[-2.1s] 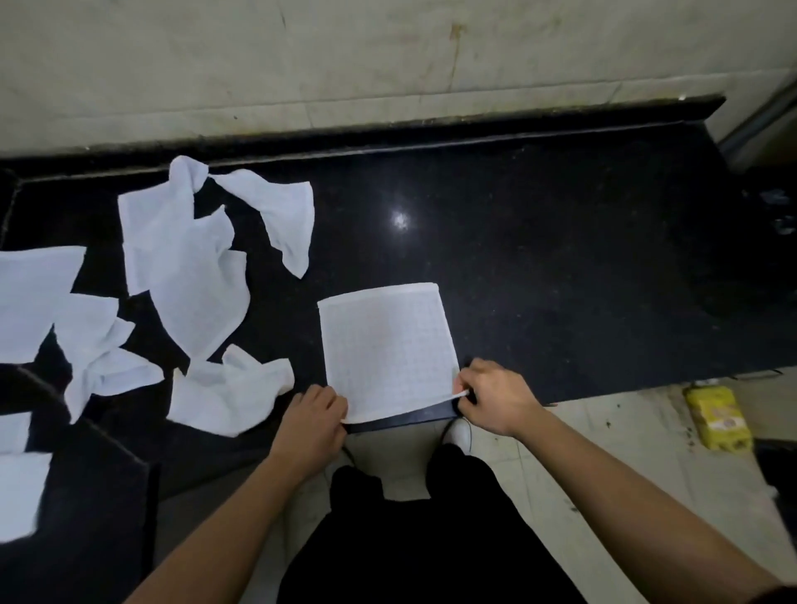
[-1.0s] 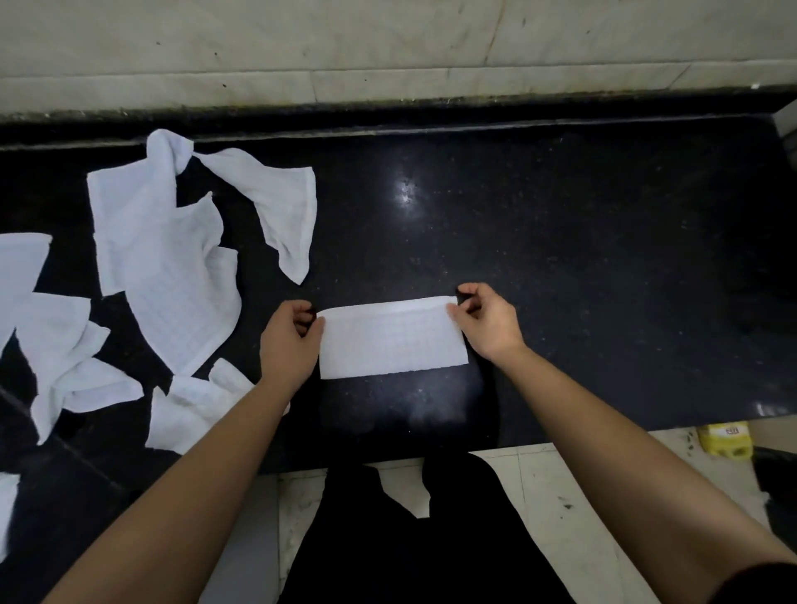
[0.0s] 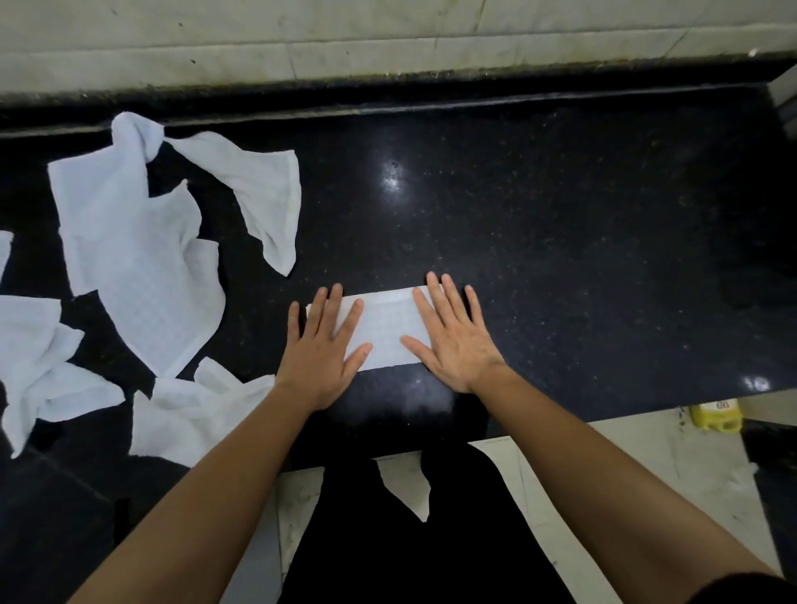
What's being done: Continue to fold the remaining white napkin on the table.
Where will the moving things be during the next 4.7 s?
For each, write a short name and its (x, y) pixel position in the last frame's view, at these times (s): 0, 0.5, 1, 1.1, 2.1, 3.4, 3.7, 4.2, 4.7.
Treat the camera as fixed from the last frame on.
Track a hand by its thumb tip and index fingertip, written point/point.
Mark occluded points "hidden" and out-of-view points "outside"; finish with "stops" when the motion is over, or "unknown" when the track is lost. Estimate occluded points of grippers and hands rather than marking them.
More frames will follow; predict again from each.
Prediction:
white square napkin: (386, 329) (389, 326) (355, 332) (345, 329) (338, 335) (524, 368) outside outside outside
left hand: (365, 344)/(353, 302) (391, 349)/(381, 294) (271, 298)/(288, 302) (264, 302)/(286, 307) (319, 350)/(310, 308) (488, 330)/(488, 319) outside outside outside
right hand: (408, 334)/(423, 286) (446, 328)/(451, 330) (376, 315)/(381, 289) (344, 325)/(350, 298) (354, 343)/(380, 295) (589, 367)/(574, 356) outside outside outside

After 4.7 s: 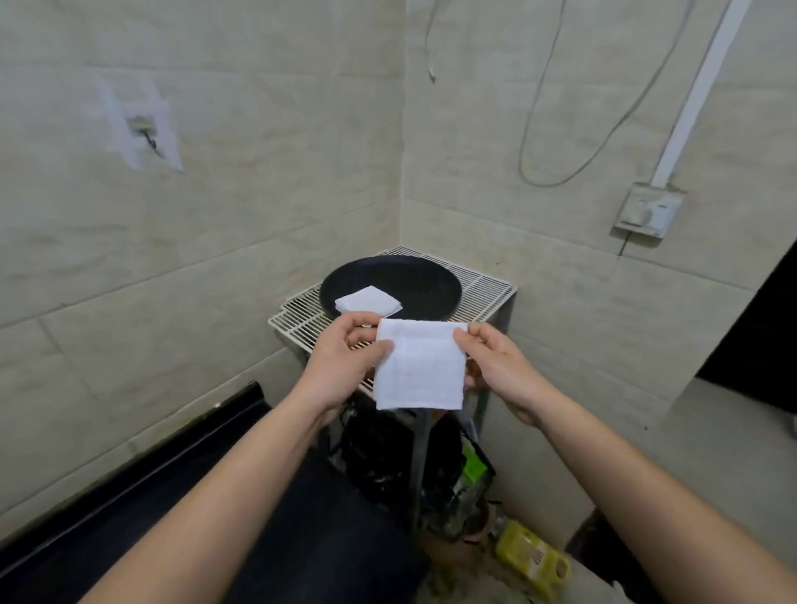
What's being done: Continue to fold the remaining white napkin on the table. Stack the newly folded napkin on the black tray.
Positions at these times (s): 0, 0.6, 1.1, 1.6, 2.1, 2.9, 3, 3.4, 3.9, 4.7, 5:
white square napkin: (421, 365) (392, 287) (373, 291) (376, 288) (378, 286) hidden hidden hidden hidden hidden hidden
left hand: (388, 347)/(382, 325) (363, 287)/(354, 283) (344, 297)/(337, 293) (365, 292)/(344, 287) (339, 289)/(304, 274) unknown
right hand: (454, 333)/(447, 343) (405, 279)/(394, 272) (379, 282)/(371, 281) (379, 284)/(367, 273) (370, 264)/(363, 243) outside outside unknown

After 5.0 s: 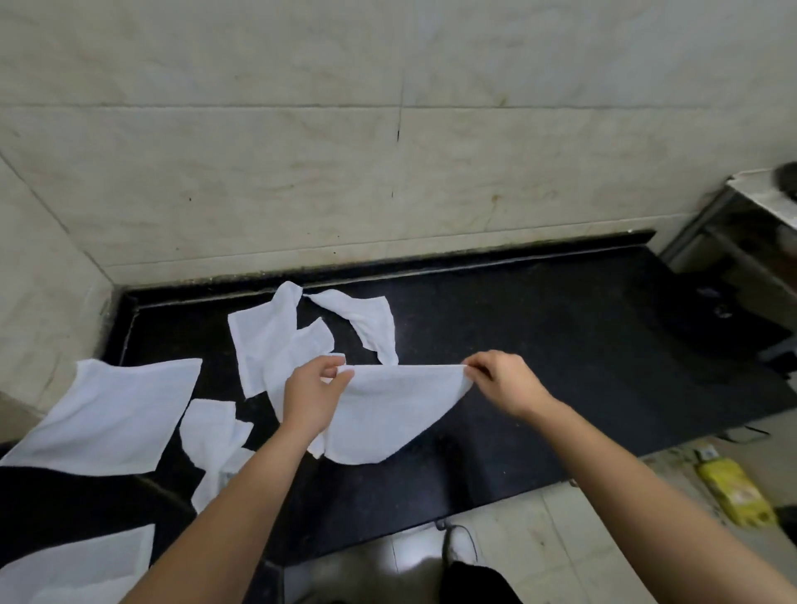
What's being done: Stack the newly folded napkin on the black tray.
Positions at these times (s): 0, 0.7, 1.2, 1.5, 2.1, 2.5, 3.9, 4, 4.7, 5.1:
white square napkin: (389, 408) (440, 365) (438, 446) (436, 420) (432, 410) (426, 409) (427, 405) (417, 406) (401, 411) (404, 417)
left hand: (350, 369)/(346, 362) (387, 410)/(392, 407) (394, 513)/(399, 511) (384, 431)/(382, 425) (378, 391)/(373, 389) (415, 414)/(401, 388) (383, 385)/(366, 383) (360, 392)/(360, 398) (386, 406)/(375, 383) (393, 423)/(378, 395)
right hand: (470, 369)/(463, 369) (501, 399)/(497, 393) (505, 497)/(502, 494) (491, 421)/(486, 416) (472, 377)/(469, 376) (427, 408)/(428, 378) (461, 384)/(457, 378) (441, 387)/(438, 379) (417, 406)/(421, 379) (413, 422)/(421, 386)

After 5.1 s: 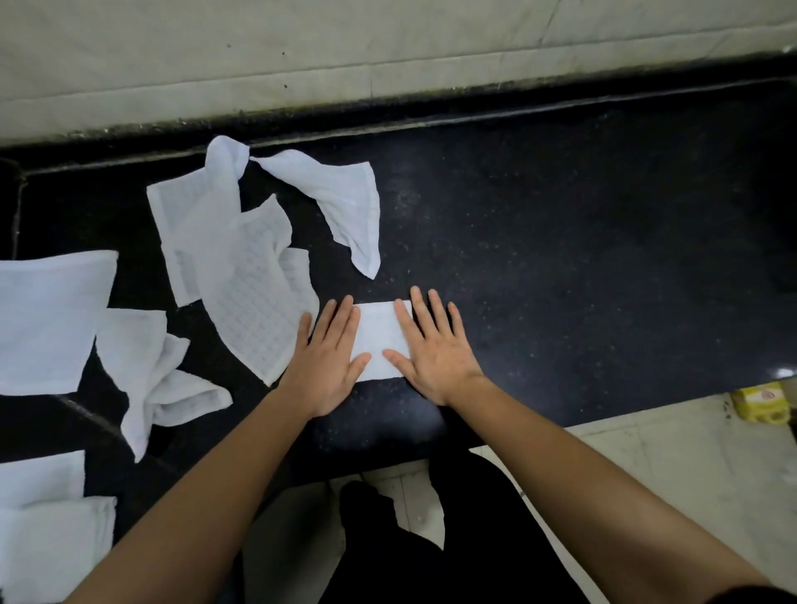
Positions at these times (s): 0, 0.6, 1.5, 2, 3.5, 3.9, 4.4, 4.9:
white square napkin: (380, 340) (369, 365) (514, 431) outside outside outside outside outside
left hand: (364, 349)/(350, 308) (341, 362)/(318, 328) (506, 385)/(516, 376) outside outside outside outside outside
right hand: (390, 347)/(407, 298) (399, 355)/(398, 339) (562, 431)/(552, 413) outside outside outside outside outside

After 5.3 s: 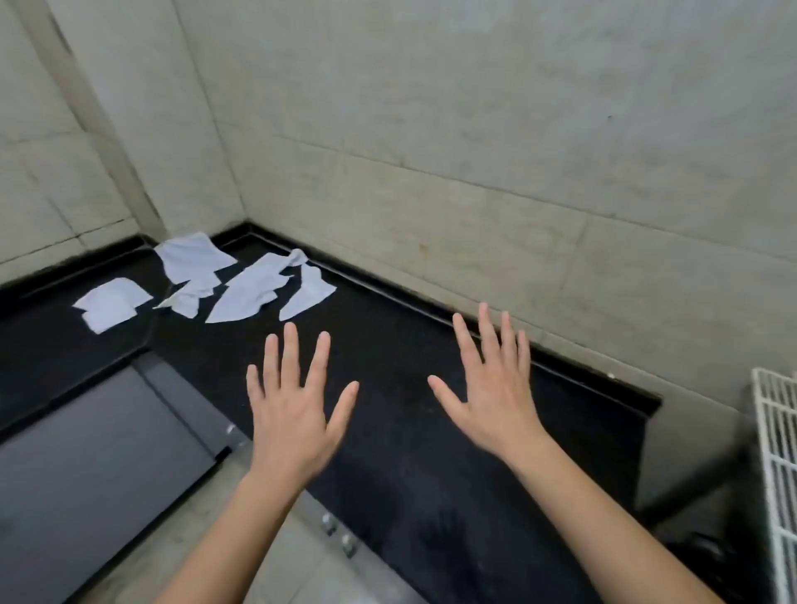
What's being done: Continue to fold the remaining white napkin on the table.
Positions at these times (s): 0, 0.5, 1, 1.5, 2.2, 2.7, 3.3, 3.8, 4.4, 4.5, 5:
off-white square napkin: (108, 316) (108, 316) (108, 316) (108, 316) (85, 337) (29, 314) outside (30, 352) (31, 357) (32, 357) (40, 362)
left hand: (349, 388)/(320, 341) (81, 364)/(57, 330) (56, 330)/(38, 312) (64, 318)/(54, 308) (57, 358)/(59, 351) outside outside outside outside outside outside
right hand: (435, 376)/(463, 317) (164, 355)/(184, 301) (130, 310)/(142, 274) (117, 306)/(116, 288) (89, 333)/(95, 334) (23, 274)/(31, 281) (25, 226)/(25, 230) (73, 331)/(85, 335) (78, 334)/(78, 334) (70, 329)/(71, 328) (65, 322)/(71, 323)

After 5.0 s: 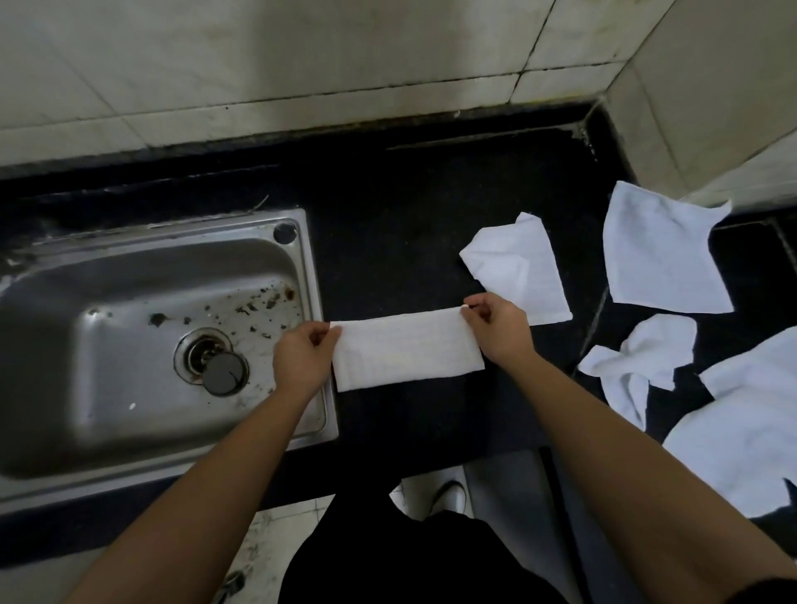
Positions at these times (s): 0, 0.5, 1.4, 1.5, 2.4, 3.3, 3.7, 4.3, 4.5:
off-white square napkin: (406, 347) (399, 348) (414, 348) (432, 351) (418, 356) (419, 361) (412, 365) (410, 377) (429, 368)
left hand: (333, 327)/(328, 328) (382, 367)/(376, 329) (414, 363)/(407, 320) (429, 370)/(425, 327) (348, 317)/(361, 317) (405, 374)/(396, 327) (400, 360)/(391, 323) (420, 335)/(434, 340) (420, 345)/(435, 331)
right hand: (466, 308)/(466, 302) (416, 352)/(425, 312) (463, 341)/(471, 339) (481, 352)/(485, 349) (389, 357)/(395, 341) (429, 372)/(454, 331) (449, 366)/(472, 350) (453, 375)/(456, 376) (469, 368)/(470, 372)

